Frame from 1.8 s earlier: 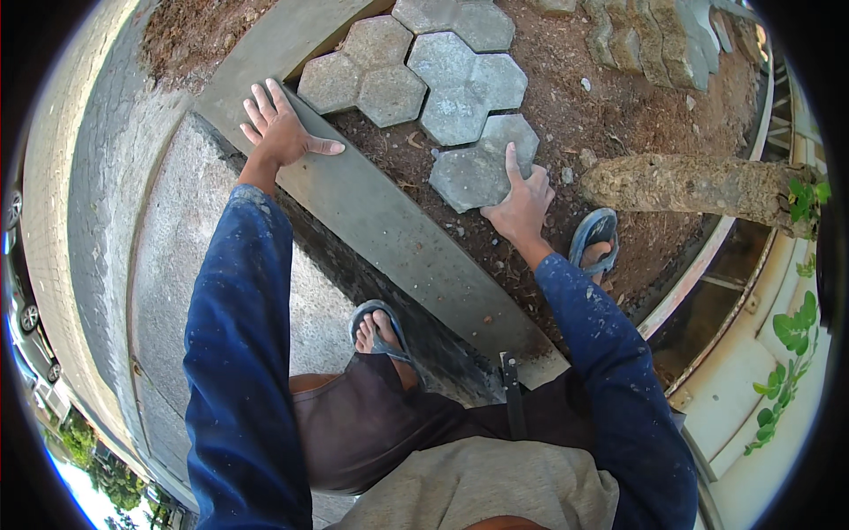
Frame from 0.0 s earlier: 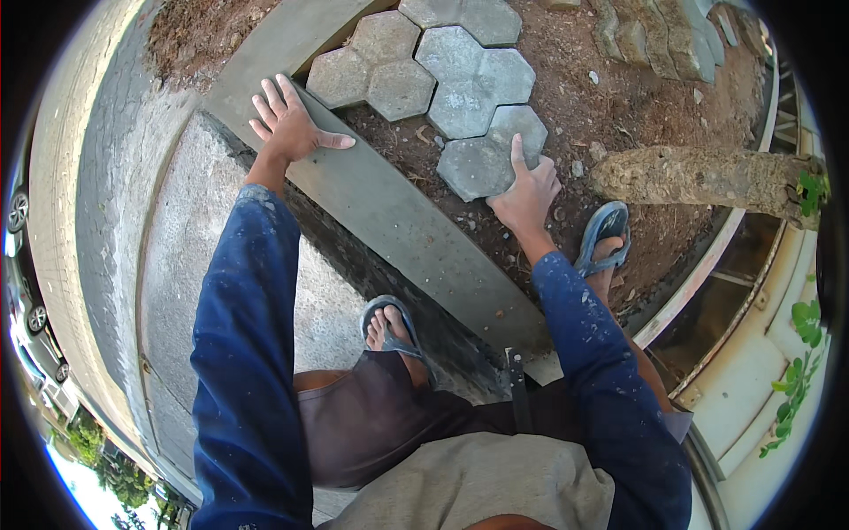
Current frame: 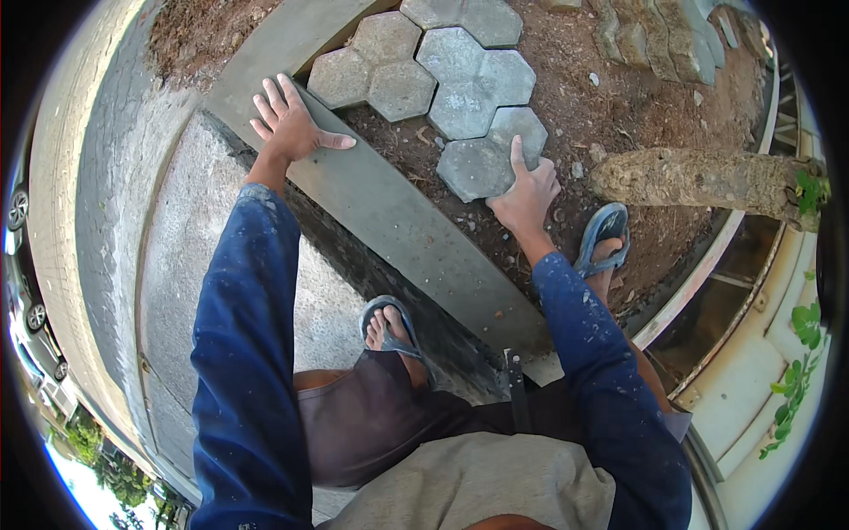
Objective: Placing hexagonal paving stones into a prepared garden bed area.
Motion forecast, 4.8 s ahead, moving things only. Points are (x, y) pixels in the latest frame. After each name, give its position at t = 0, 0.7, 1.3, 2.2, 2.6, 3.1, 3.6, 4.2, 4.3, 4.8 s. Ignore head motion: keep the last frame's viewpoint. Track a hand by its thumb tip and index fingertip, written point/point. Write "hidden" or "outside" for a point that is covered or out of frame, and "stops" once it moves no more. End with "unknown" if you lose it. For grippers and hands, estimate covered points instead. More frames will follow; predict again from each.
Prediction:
left hand: (353, 145)/(277, 77) (403, 84)/(352, 28) (484, 72)/(466, 31) (420, 70)/(374, 18) (402, 78)/(364, 26) (328, 107)/(273, 95) unknown
right hand: (495, 194)/(516, 138) (510, 133)/(555, 110) (499, 89)/(527, 72) (502, 83)/(517, 65) (502, 84)/(523, 66) (517, 105)/(539, 101) (513, 58)/(530, 63) (492, 23)/(513, 17) (503, 16)/(526, 13) outside

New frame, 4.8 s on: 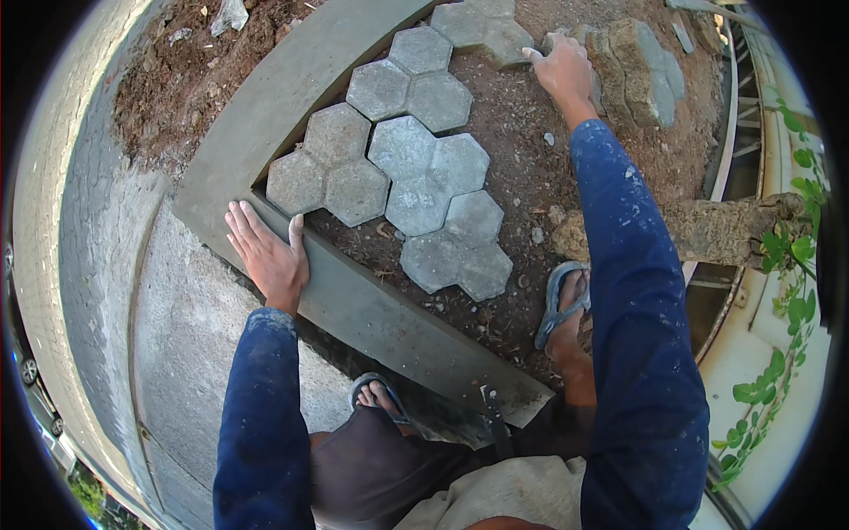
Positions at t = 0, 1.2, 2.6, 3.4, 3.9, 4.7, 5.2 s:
grey triple-hexagon paver: hidden (617, 92) (508, 94) (493, 94) stops
right hand: (530, 49)/(558, 36) (598, 126)/(648, 94) (529, 95)/(575, 105) (519, 82)/(554, 103) (505, 137)/(527, 121) (539, 77)/(544, 80) (538, 78)/(542, 82)

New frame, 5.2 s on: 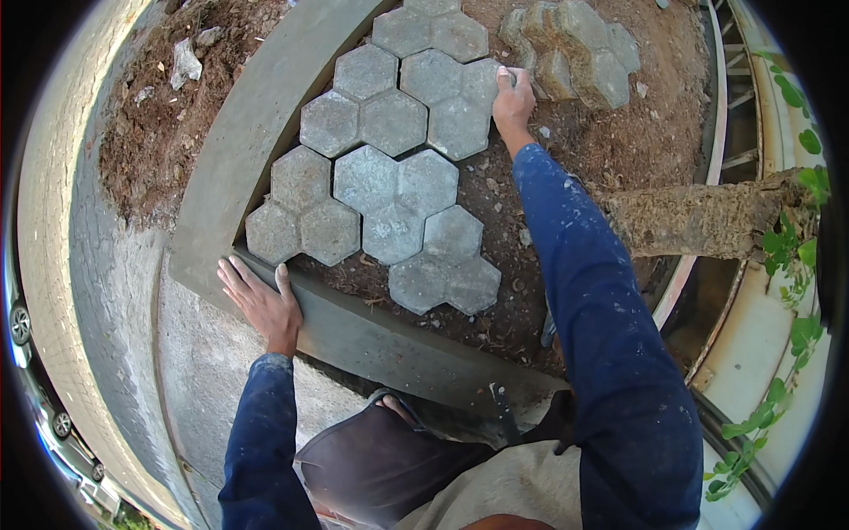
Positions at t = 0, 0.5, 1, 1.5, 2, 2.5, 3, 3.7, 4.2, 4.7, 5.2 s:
right hand: (501, 70)/(506, 73) (502, 66)/(504, 72) (494, 60)/(501, 56) (487, 153)/(503, 128) (548, 130)/(569, 122) (529, 149)/(561, 145) (508, 219)/(513, 188) (504, 324)/(504, 295) (571, 285)/(590, 270) (505, 342)/(484, 331) (515, 346)/(487, 337)

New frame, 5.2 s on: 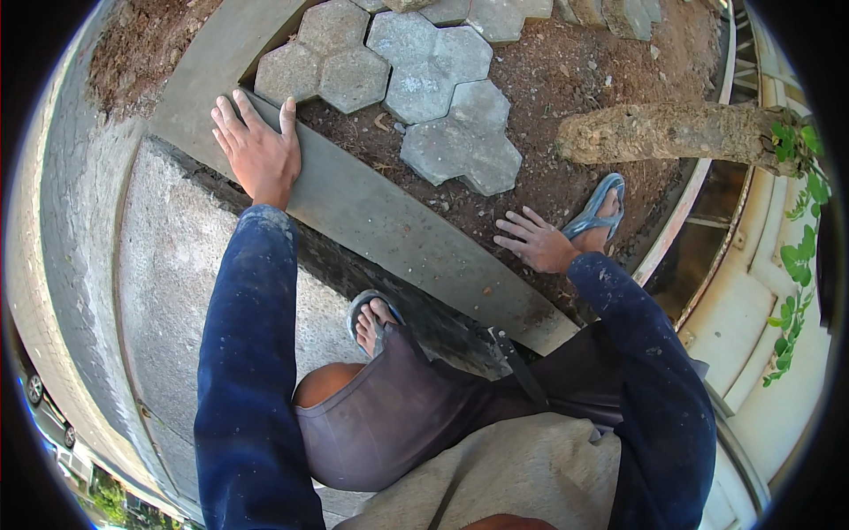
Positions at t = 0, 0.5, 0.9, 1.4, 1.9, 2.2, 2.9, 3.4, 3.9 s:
right hand: (520, 256)/(494, 239) (534, 173)/(536, 169) (531, 142)/(526, 130) (505, 134)/(513, 123) (505, 135)/(511, 128) (505, 134)/(505, 140) (505, 134)/(506, 140) (592, 22)/(636, 36) outside/(656, 16)

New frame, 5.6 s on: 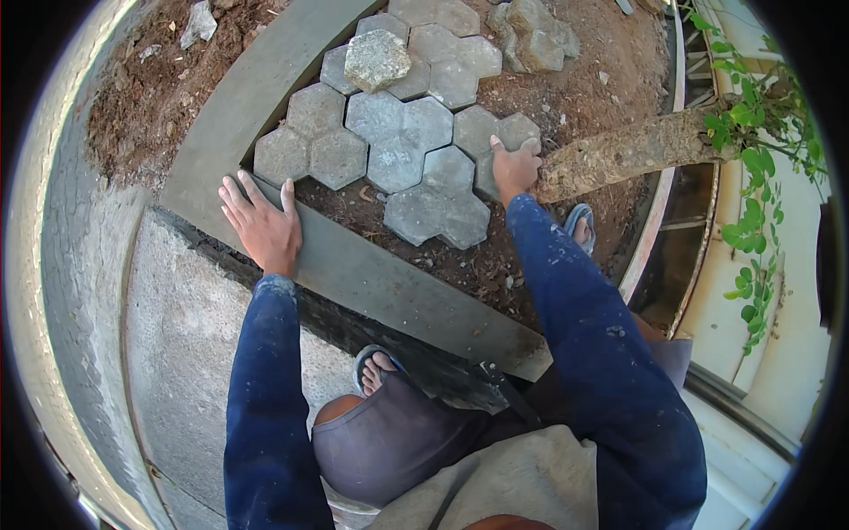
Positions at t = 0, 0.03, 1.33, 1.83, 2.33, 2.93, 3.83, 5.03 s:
brown triple-hexagon paver: hidden hidden hidden (538, 32) (535, 90) (520, 94) (522, 116) (514, 96)
right hand: (496, 143)/(539, 145) (494, 142)/(537, 144) (502, 122)/(524, 127) (518, 31)/(570, 40) (524, 100)/(568, 81) (524, 125)/(546, 77) (491, 36)/(515, 5) (524, 74)/(549, 80)

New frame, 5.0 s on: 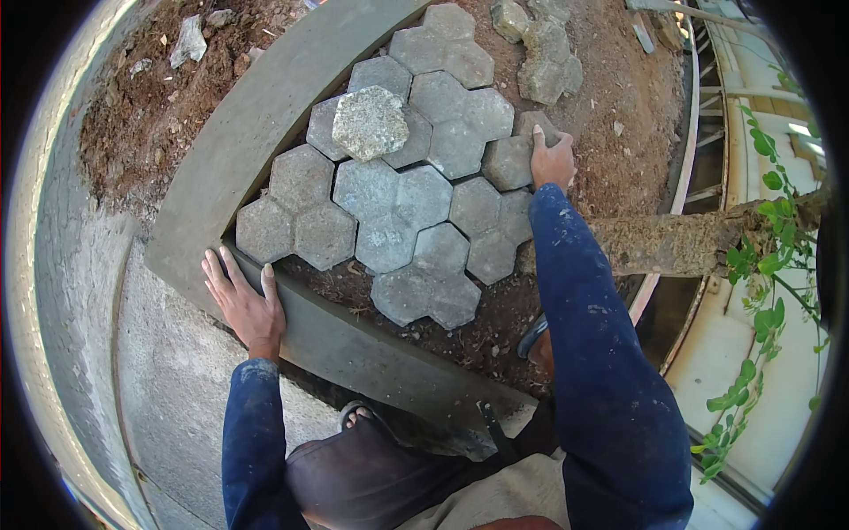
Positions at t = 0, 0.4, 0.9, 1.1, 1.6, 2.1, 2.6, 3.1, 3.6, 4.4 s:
small broken paver chunk: (511, 20) (511, 20) (511, 20) (511, 20) (505, 14) (509, 14) (451, 225) (453, 192) (359, 268) (417, 223)
right hand: (539, 127)/(565, 134) (539, 133)/(555, 142) (532, 112)/(560, 123) (511, 31)/(542, 17) (503, 27)/(526, 16) (503, 34)/(533, 20) (460, 240)/(463, 215) (433, 229)/(467, 168) (357, 301)/(357, 238) (416, 257)/(435, 208)

